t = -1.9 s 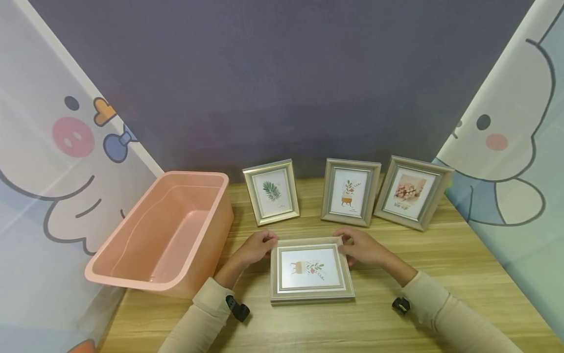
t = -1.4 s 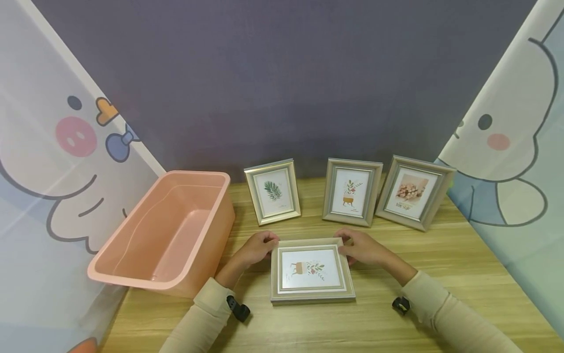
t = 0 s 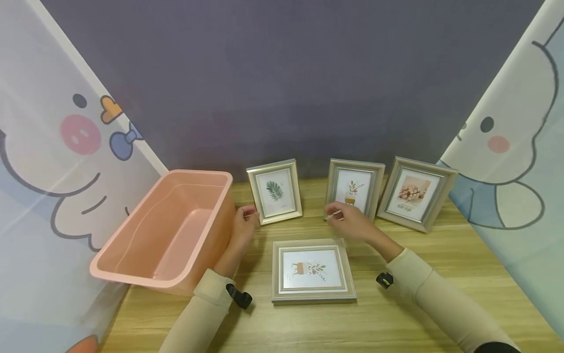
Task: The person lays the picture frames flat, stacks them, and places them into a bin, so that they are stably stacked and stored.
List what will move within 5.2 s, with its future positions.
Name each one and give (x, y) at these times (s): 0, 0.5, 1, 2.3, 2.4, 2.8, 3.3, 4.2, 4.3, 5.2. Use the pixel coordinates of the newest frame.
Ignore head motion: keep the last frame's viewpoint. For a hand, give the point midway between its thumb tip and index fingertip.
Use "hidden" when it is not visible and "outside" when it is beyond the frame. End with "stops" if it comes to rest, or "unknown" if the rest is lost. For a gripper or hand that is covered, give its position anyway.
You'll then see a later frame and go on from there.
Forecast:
gold picture frame with green leaf print: (275, 192) (275, 192) (275, 192) (274, 191) (274, 189) (277, 186) (284, 186) (292, 195) (293, 197) (293, 205)
left hand: (254, 213) (253, 204) (254, 205) (253, 204) (253, 203) (255, 200) (255, 195) (265, 188) (267, 188) (275, 189)
right hand: (328, 217) (305, 184) (297, 164) (293, 165) (293, 164) (297, 160) (310, 164) (330, 199) stops

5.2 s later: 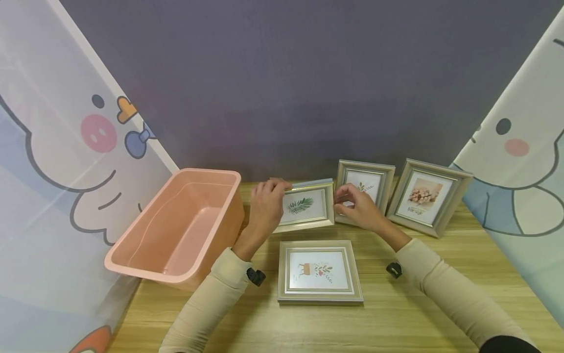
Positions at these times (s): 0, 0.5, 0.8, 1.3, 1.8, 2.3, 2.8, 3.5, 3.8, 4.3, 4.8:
gold picture frame with green leaf print: (301, 206) (303, 208) (304, 209) (310, 205) (314, 206) stops
right hand: (337, 203) (333, 193) (333, 195) (342, 190) (348, 192) stops

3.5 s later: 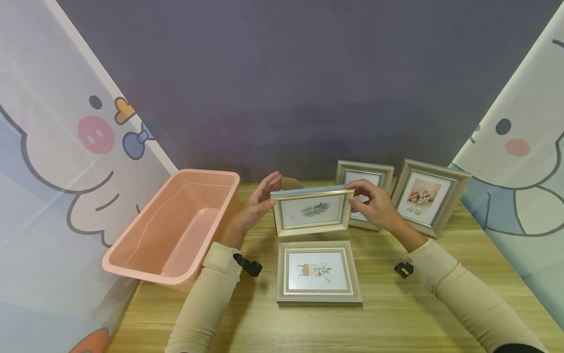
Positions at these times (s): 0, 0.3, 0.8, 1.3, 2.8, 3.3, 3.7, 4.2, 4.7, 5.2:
gold picture frame with green leaf print: (313, 210) (313, 210) (315, 209) (315, 210) (320, 257) (320, 263) stops
left hand: (276, 186) (276, 187) (277, 191) (278, 196) (285, 230) (285, 239) (285, 241) (285, 241) (286, 241) (288, 238)
right hand: (350, 195) (350, 195) (351, 195) (351, 195) (349, 229) (348, 239) stops

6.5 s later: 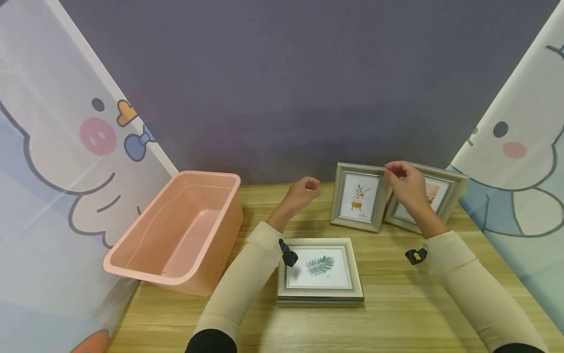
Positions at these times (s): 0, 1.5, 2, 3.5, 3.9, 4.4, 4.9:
silver picture frame with potted plant print: (360, 196) (360, 196) (359, 196) (342, 186) (332, 186) (319, 188) (312, 190)
left hand: (322, 187) (337, 190) (337, 190) (323, 171) (317, 168) stops
right hand: (390, 169) (391, 169) (392, 169) (379, 172) (371, 180) (363, 193) (354, 198)

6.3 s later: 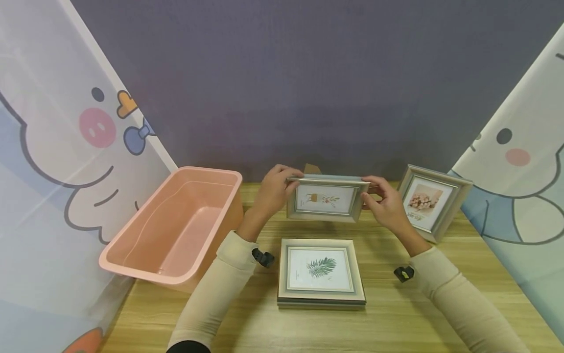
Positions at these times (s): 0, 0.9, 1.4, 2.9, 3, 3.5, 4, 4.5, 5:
silver picture frame with potted plant print: (325, 199) (327, 202) (324, 203) (325, 203) (325, 202) (325, 203) (326, 205) (326, 216) (324, 236)
left hand: (301, 180) (294, 184) (289, 178) (287, 177) (289, 178) (288, 185) (288, 187) (289, 188) (287, 205)
right hand: (365, 188) (368, 191) (365, 193) (368, 192) (368, 192) (367, 192) (368, 192) (365, 195) (359, 211)

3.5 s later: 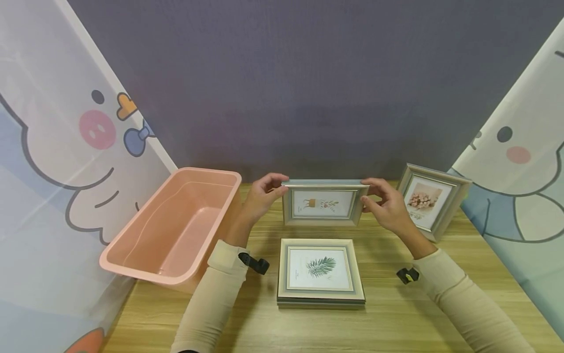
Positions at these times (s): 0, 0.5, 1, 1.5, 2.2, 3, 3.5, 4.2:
silver picture frame with potted plant print: (323, 203) (324, 205) (324, 216) (323, 236) (321, 257) (321, 262) stops
left hand: (286, 185) (287, 187) (287, 188) (286, 205) (283, 230) (285, 236) (286, 237) (287, 230)
right hand: (366, 192) (366, 192) (364, 195) (357, 210) (351, 231) (351, 239) stops

